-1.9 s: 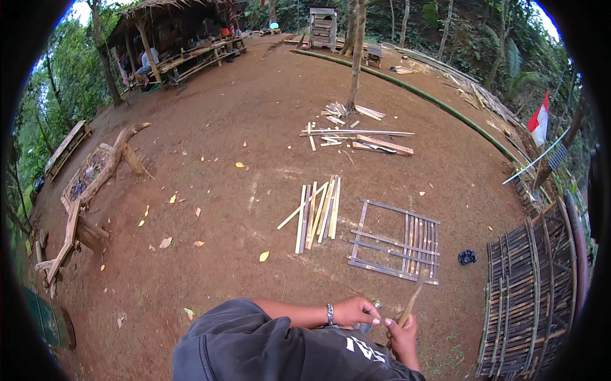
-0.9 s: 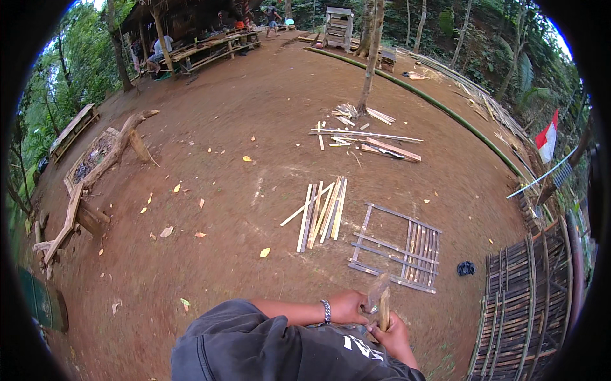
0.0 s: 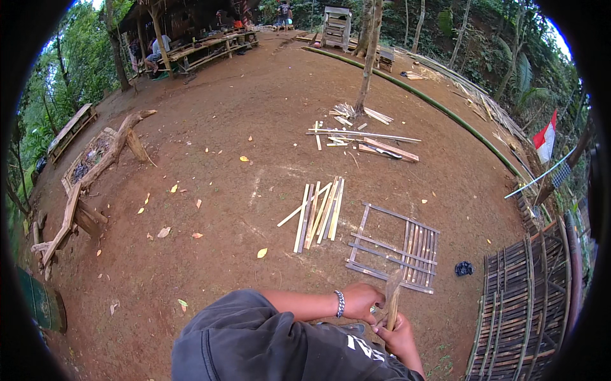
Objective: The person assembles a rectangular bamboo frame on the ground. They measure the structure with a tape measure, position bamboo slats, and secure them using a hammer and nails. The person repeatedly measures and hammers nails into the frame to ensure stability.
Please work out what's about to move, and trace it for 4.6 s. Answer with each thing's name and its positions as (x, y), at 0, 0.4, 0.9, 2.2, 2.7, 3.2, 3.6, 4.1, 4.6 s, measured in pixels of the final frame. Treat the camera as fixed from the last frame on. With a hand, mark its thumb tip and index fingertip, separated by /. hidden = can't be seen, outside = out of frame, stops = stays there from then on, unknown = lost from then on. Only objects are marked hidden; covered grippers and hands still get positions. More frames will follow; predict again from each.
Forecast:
hatchet with wooden handle: (393, 305) (404, 298) (412, 298) (347, 305) (362, 333) (365, 370) (363, 378) (356, 370) (354, 372)
left hand: (371, 322)/(377, 305) (375, 320)/(377, 302) (379, 304)/(377, 301) (354, 299)/(349, 300) (317, 322)/(312, 311) (318, 312)/(314, 299) (291, 294)/(284, 289) (288, 284)/(280, 282) (289, 283)/(282, 277)
right hand: (374, 329)/(383, 324) (379, 324)/(388, 317) (388, 318)/(397, 310) (345, 328)/(353, 323) (352, 356)/(358, 353) outside outside (344, 379)/outside outside

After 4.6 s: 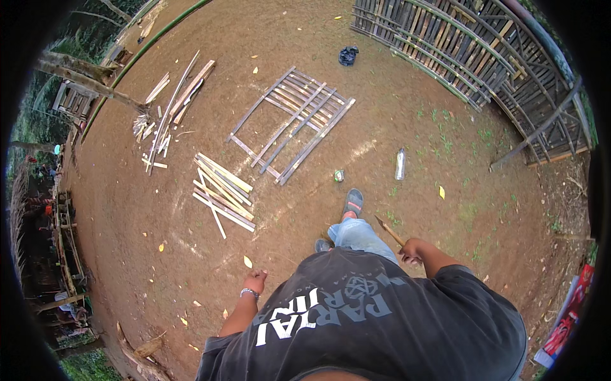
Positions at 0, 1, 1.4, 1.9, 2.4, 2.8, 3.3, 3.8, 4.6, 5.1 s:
hatchet with wooden handle: (393, 234) (377, 160) (366, 149) (368, 137) (367, 132) (370, 121) (377, 120) (387, 103) (399, 142) (385, 133)
green tape measure: (339, 175) (339, 175) (339, 175) (339, 175) (339, 175) (339, 175) (339, 175) (339, 175) (339, 180) (340, 133)
left hand: (268, 274)/(261, 275) (301, 223)/(304, 224) (288, 200)/(290, 199) (266, 167)/(266, 170) (266, 172)/(268, 176) (278, 165)/(278, 172) (307, 166)/(312, 169) (316, 134)/(312, 137) (338, 182)/(342, 178) (342, 135)/(338, 136)
right hand: (397, 254)/(400, 259) (389, 184)/(389, 183) (376, 171)/(379, 173) (366, 162)/(370, 166) (365, 159)/(368, 157) (373, 142)/(374, 144) (390, 125)/(388, 126) (386, 114)/(392, 114) (395, 152)/(401, 151) (373, 135)/(383, 127)

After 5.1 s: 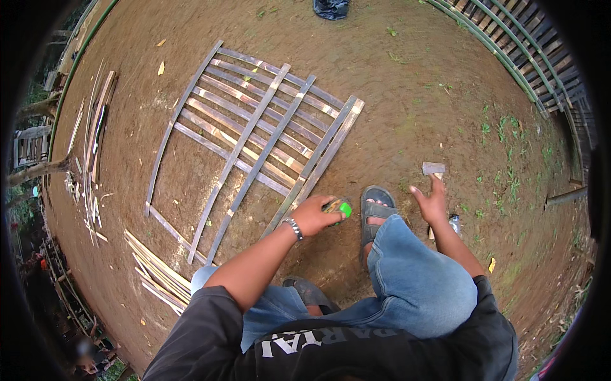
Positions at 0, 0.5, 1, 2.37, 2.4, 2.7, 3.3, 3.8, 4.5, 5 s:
green tape measure: (339, 209) (360, 222) (423, 140) hidden hidden hidden hidden (432, 126) stops
left hand: (342, 218)/(332, 204) (367, 232)/(359, 210) (314, 201)/(300, 194) (294, 222)/(281, 207) (294, 222)/(281, 207) (294, 222)/(280, 206) (294, 223)/(280, 206) (294, 224)/(279, 207) (296, 221)/(279, 205) (295, 215)/(281, 199)
right hand: (410, 193)/(430, 172) (366, 248)/(354, 202) (417, 153)/(427, 130) (363, 117)/(348, 103) (363, 117)/(348, 104) (363, 119)/(348, 104) (363, 119)/(348, 104) (361, 122)/(347, 105) (361, 126)/(352, 103) (341, 136)/(336, 116)

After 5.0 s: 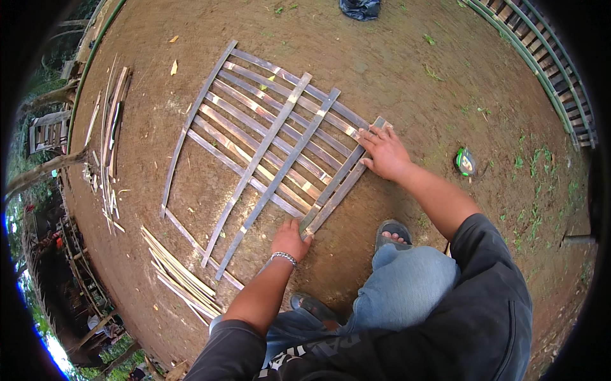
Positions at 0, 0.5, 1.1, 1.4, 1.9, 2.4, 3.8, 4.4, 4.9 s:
black plastic bag: (360, 9) (360, 9) (360, 9) (360, 9) outside (353, 4) (427, 99) stops
left hand: (310, 238)/(297, 219) (324, 239)/(313, 213) (317, 262)/(303, 241) (329, 289)/(315, 271) (343, 323)/(332, 313) (339, 289)/(325, 277) (329, 273)/(320, 256) (335, 270)/(325, 255) (335, 268)/(325, 252)
right hand: (366, 161)/(362, 137) (362, 161)/(361, 140) (362, 47)/(365, 31) (360, 30)/(360, 15) (370, 30)/(372, 24) (395, 40)/(393, 31) (428, 103)/(427, 88) (426, 87)/(423, 84) (429, 91)/(425, 90)

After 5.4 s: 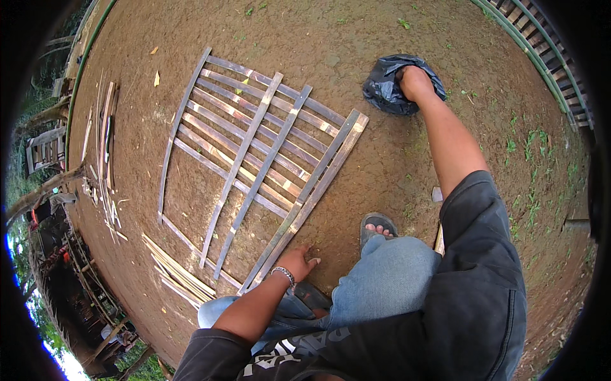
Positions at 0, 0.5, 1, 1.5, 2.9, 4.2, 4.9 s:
hatchet with wooden handle: (439, 231) (439, 231) (439, 231) (439, 231) (450, 218) (373, 175) (365, 173)
small metal nails: hidden (412, 80) (364, 244) (381, 266) (343, 218) (351, 142) (348, 143)
left hand: (318, 261)/(308, 246) (326, 250)/(319, 234) (367, 253)/(369, 238) (379, 276)/(381, 264) (346, 218)/(344, 216) (350, 143)/(349, 139) (349, 143)/(349, 139)
right hand: (404, 79)/(400, 75) (411, 84)/(412, 83) (370, 249)/(372, 248) (382, 271)/(382, 268) (441, 251)/(455, 239) (383, 213)/(390, 196) (375, 205)/(383, 189)

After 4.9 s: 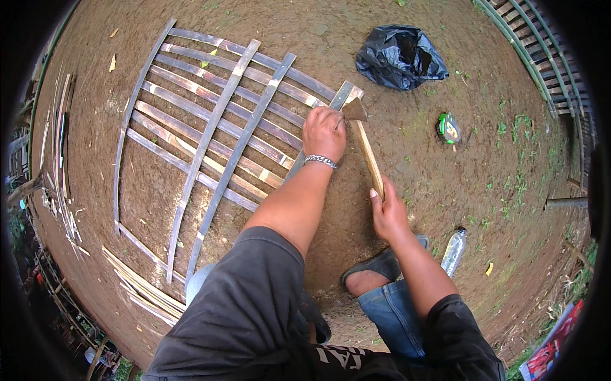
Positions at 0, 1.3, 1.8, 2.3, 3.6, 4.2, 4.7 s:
hatchet with wooden handle: (368, 154) (369, 154) (380, 151) (374, 151) (373, 146) (388, 142) (408, 132)
left hand: (341, 121)/(341, 117) (341, 122)/(341, 119) (342, 122)/(341, 119) (341, 122)/(340, 119) (333, 129)/(321, 104) (332, 127)/(321, 101) unknown
right hand: (374, 193)/(382, 175) (380, 192)/(385, 171) (381, 191)/(388, 170) (382, 192)/(387, 171) (380, 185)/(386, 165) (384, 184)/(393, 165) (387, 178)/(398, 159)

